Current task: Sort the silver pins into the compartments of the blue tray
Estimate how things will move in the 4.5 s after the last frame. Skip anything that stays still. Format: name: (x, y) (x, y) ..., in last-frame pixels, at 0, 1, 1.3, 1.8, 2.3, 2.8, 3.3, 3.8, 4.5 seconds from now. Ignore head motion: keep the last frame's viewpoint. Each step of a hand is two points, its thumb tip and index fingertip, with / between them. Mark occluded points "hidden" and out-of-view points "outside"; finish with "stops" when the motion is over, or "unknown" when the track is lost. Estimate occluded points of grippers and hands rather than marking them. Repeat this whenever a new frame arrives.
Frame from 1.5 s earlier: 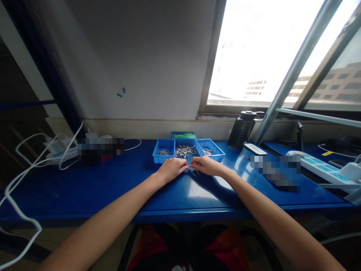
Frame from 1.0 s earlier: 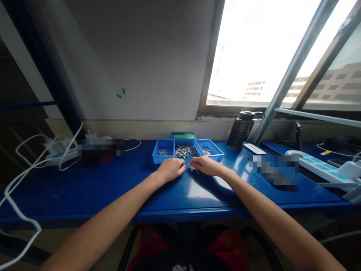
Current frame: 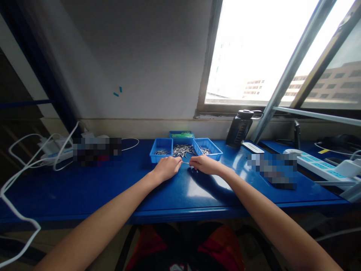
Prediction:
silver pin: (186, 163) (191, 152) hidden hidden hidden hidden hidden hidden hidden
right hand: (191, 163)/(190, 168) (193, 154)/(194, 156) (206, 144)/(208, 144) (184, 166)/(182, 160) (186, 165)/(186, 163) (185, 165)/(183, 163) (186, 162)/(185, 162) (187, 161)/(186, 162) (187, 166)/(184, 169)

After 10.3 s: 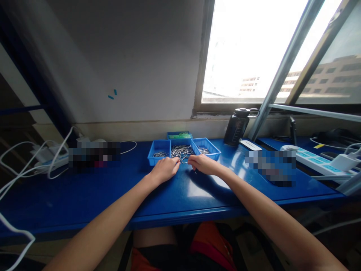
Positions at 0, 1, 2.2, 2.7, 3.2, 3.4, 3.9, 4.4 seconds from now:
right hand: (189, 162)/(189, 167) (189, 166)/(188, 166) (189, 167)/(189, 166) (189, 170)/(188, 169) (188, 172)/(186, 170) (188, 170)/(186, 170) (189, 157)/(191, 139) (185, 170)/(180, 166)

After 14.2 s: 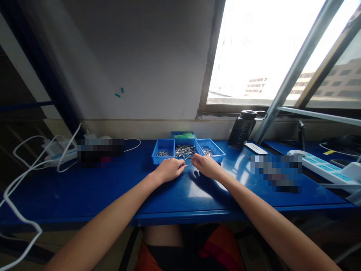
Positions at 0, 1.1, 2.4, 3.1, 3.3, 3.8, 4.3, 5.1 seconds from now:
right hand: (192, 162)/(192, 163) (192, 161)/(191, 162) (192, 162)/(192, 164) (208, 149)/(209, 149) (193, 160)/(191, 157) (190, 162)/(190, 163) (190, 162)/(190, 164) (191, 167)/(189, 167)

